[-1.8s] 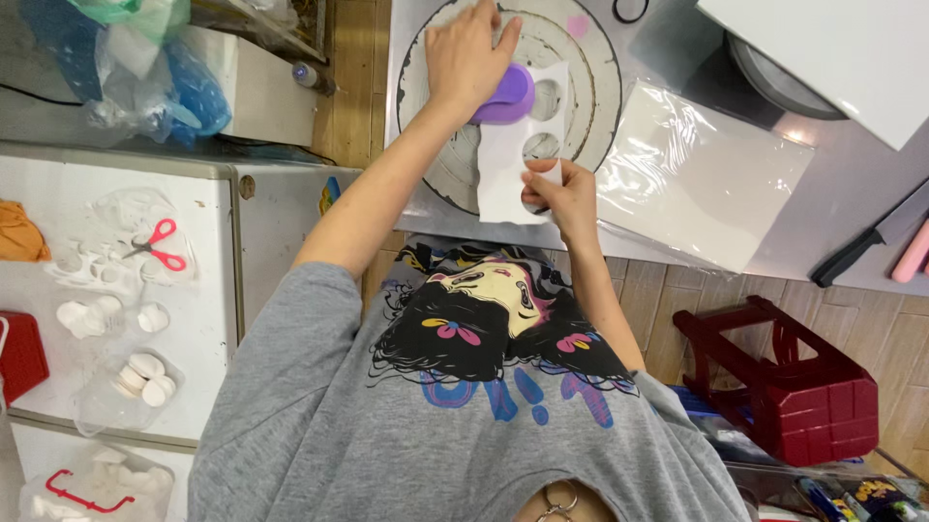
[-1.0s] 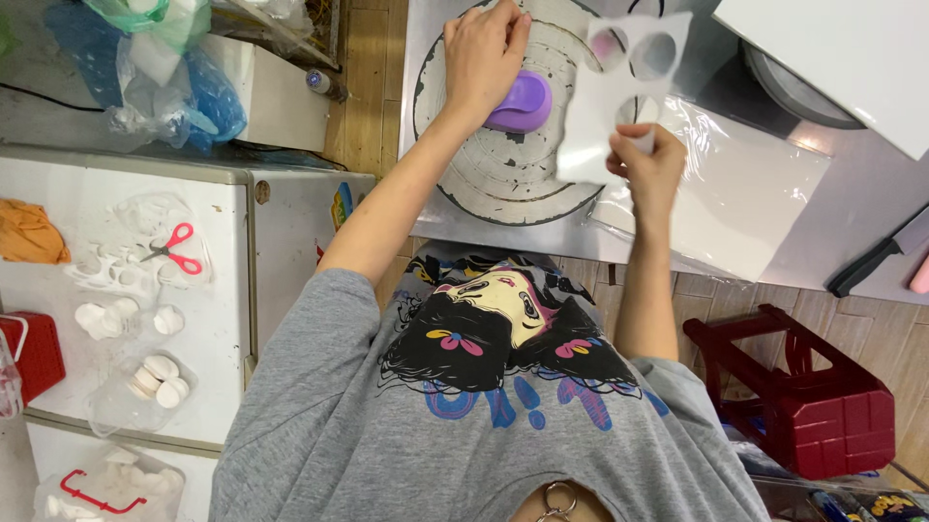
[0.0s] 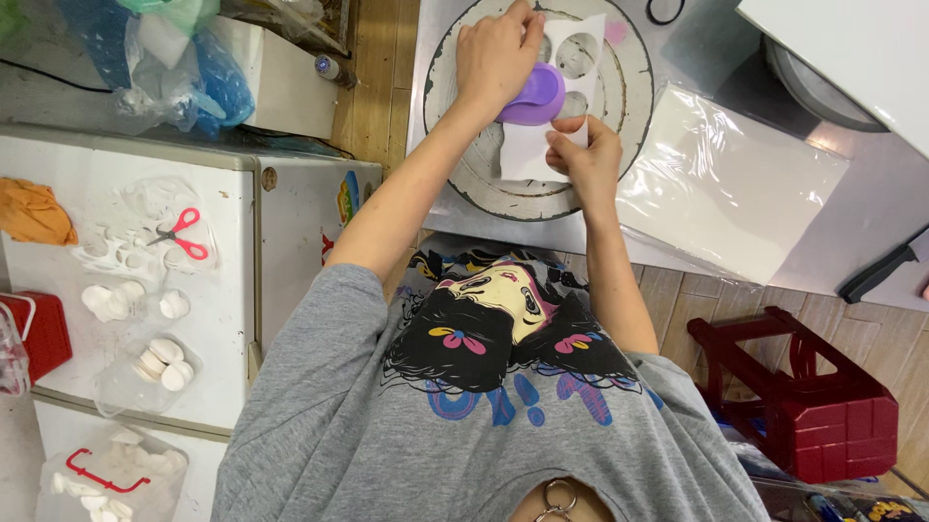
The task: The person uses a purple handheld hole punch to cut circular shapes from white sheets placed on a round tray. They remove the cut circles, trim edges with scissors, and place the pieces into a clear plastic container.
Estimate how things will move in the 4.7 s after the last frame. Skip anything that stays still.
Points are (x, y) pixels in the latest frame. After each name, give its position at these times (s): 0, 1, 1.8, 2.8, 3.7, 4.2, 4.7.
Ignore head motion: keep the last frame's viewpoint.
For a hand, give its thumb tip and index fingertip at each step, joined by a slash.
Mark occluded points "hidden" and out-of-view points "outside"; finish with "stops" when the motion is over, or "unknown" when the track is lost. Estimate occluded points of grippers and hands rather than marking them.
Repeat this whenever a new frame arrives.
purple hole punch: (534, 94) (530, 94) (534, 92) (531, 90) (541, 73) (557, 85) (544, 65)
white sheet with punched holes: (555, 99) (555, 110) (568, 62) (569, 59) (668, 110) (682, 158) (683, 146)
left hand: (542, 15)/(530, 27) (527, 22)/(518, 38) (546, 12)/(533, 29) (532, 18)/(530, 33) (519, 47)/(518, 38) (540, 111)/(561, 61) (540, 62)/(545, 21)
right hand: (555, 133)/(559, 131) (559, 146)/(557, 136) (575, 95)/(585, 80) (546, 142)/(579, 91) (649, 171)/(654, 159) (676, 195)/(697, 200) (684, 190)/(712, 179)

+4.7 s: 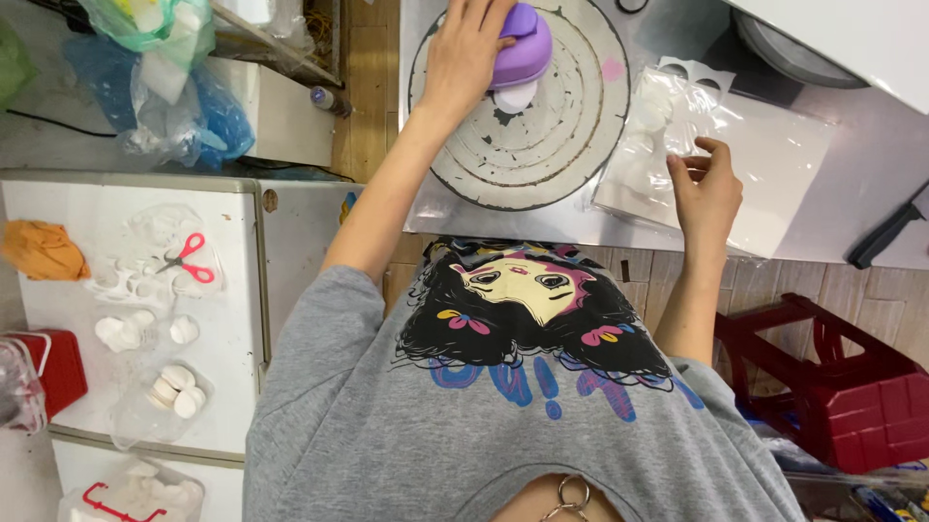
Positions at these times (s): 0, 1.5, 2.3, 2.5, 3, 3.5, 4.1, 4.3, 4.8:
purple hole punch: (518, 46) (459, 28) (455, 18) (506, 123) (498, 176) stops
small stack of white paper circles: hidden (483, 51) (483, 51) (483, 51) (459, 60) (469, 44) (441, 98) (446, 86) (481, 43)
left hand: (514, 43)/(513, 1) (436, 5)/outside (433, 0)/outside (479, 134)/(489, 103) (462, 127)/(441, 100) (450, 129)/(432, 84) (460, 112)/(426, 89) (467, 108)/(432, 85) (437, 88)/(425, 82)
right hand: (673, 158)/(700, 144) (578, 92)/(582, 86) (554, 71)/(554, 61) (553, 50)/(553, 42) (468, 81)/(471, 44) (491, 37)/(499, 28) (447, 88)/(444, 70) (452, 89)/(451, 69) (501, 44)/(500, 15)

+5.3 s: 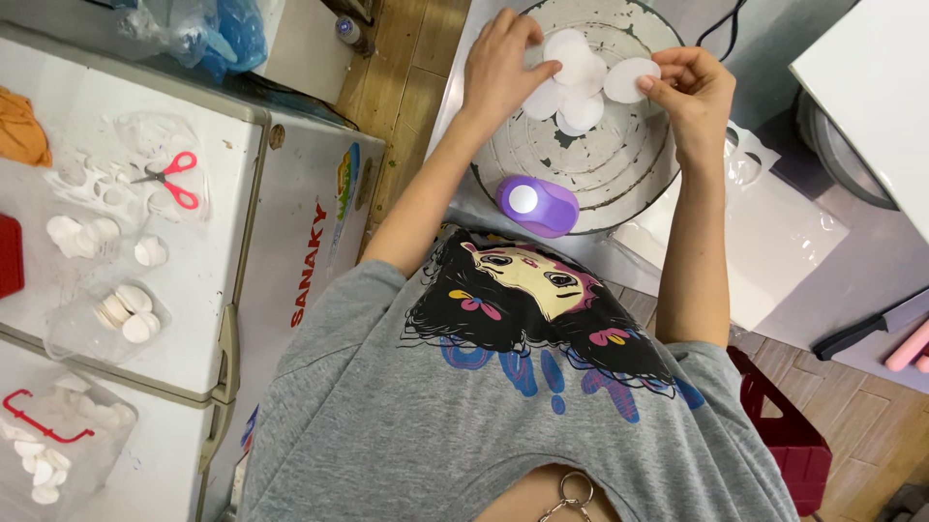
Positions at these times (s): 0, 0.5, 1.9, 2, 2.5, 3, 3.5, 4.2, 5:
small stack of white paper circles: (631, 80) (632, 75) (659, 127) (659, 127) (659, 128) (659, 126) (661, 124) (638, 153) (667, 104)
left hand: (555, 73)/(539, 40) (566, 66)/(570, 28) (608, 111)/(624, 85) (608, 117)/(627, 92) (606, 116)/(620, 95) (610, 126)/(620, 101) (615, 134)/(623, 103) (625, 195)/(622, 161) (524, 112)/(534, 68)
right hand: (641, 78)/(655, 59) (638, 75)/(649, 57) (662, 141)/(692, 128) (659, 136)/(692, 124) (650, 133)/(689, 127) (646, 128)/(682, 126) (645, 123)/(686, 115) (655, 152)/(642, 137) (699, 104)/(669, 90)

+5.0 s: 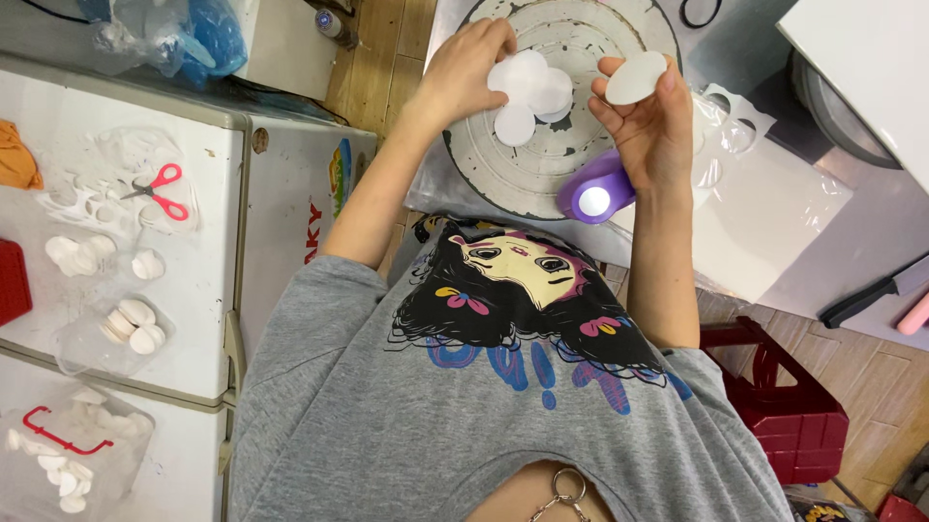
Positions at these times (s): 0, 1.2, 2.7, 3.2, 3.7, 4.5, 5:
small stack of white paper circles: (636, 78) (577, 169) (608, 98) (611, 96) (615, 93) (572, 113) (564, 133)
left hand: (500, 97)/(505, 49) (572, 210)/(559, 165) (580, 127)/(584, 108) (591, 133)/(596, 99) (590, 102)/(571, 79) (584, 118)/(591, 91) (582, 145)/(561, 117)
right hand: (675, 75)/(645, 62) (624, 162)/(558, 133) (642, 105)/(600, 56) (642, 113)/(615, 61) (604, 111)/(614, 95) (573, 128)/(590, 124) (582, 140)/(600, 138)

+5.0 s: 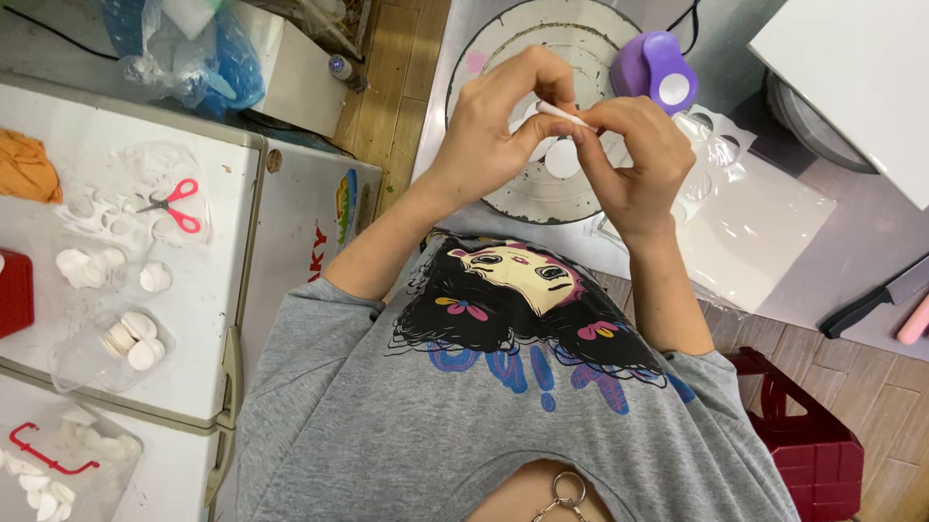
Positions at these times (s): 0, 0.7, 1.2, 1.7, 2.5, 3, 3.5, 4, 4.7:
small stack of white paper circles: (560, 115) (465, 144) (260, 221) (151, 292) (108, 228) (113, 236) (112, 238) (111, 257) (111, 257)
left hand: (577, 123)/(557, 96) (451, 142)/(411, 151) (197, 241)/(167, 244) (106, 316)/(99, 315) (105, 257)/(77, 239) (103, 263)/(79, 255) (91, 268)/(75, 261) (56, 244)/(35, 241) (498, 173)/(506, 119)
right hand: (577, 123)/(592, 118) (469, 149)/(475, 136) (230, 231)/(233, 221) (111, 314)/(105, 299) (59, 260)/(62, 254) (104, 253)/(106, 255) (99, 245)/(96, 246) (232, 199)/(233, 197) (585, 156)/(620, 141)

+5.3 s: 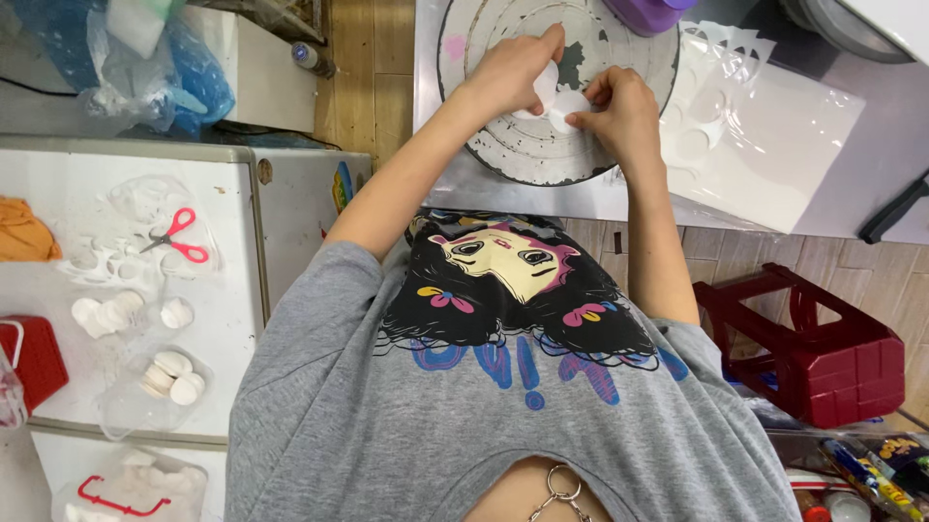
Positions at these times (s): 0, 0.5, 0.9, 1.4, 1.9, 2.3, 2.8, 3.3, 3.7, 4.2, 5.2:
bunch of white paper circles: (556, 99) (532, 63) (542, 56) (599, 106) (556, 198) (428, 171) (237, 334) (159, 400) (151, 387) (158, 366) (123, 444)
left hand: (537, 109)/(549, 54) (504, 70)/(510, 27) (542, 71)/(525, 27) (570, 121)/(582, 104) (523, 228)/(503, 238) (422, 190)/(391, 173) (209, 365)/(174, 354) (164, 408)/(144, 404) (161, 388)/(149, 392) (172, 371)/(140, 381) (127, 454)/(68, 487)
right hand: (571, 121)/(596, 96) (583, 77)/(581, 59) (556, 76)/(558, 55) (600, 99)/(618, 92) (550, 174)/(573, 169) (457, 163)/(384, 148) (219, 307)/(181, 305) (182, 388)/(184, 365) (215, 381)/(213, 374) (217, 370)/(214, 371) (96, 429)/(101, 419)

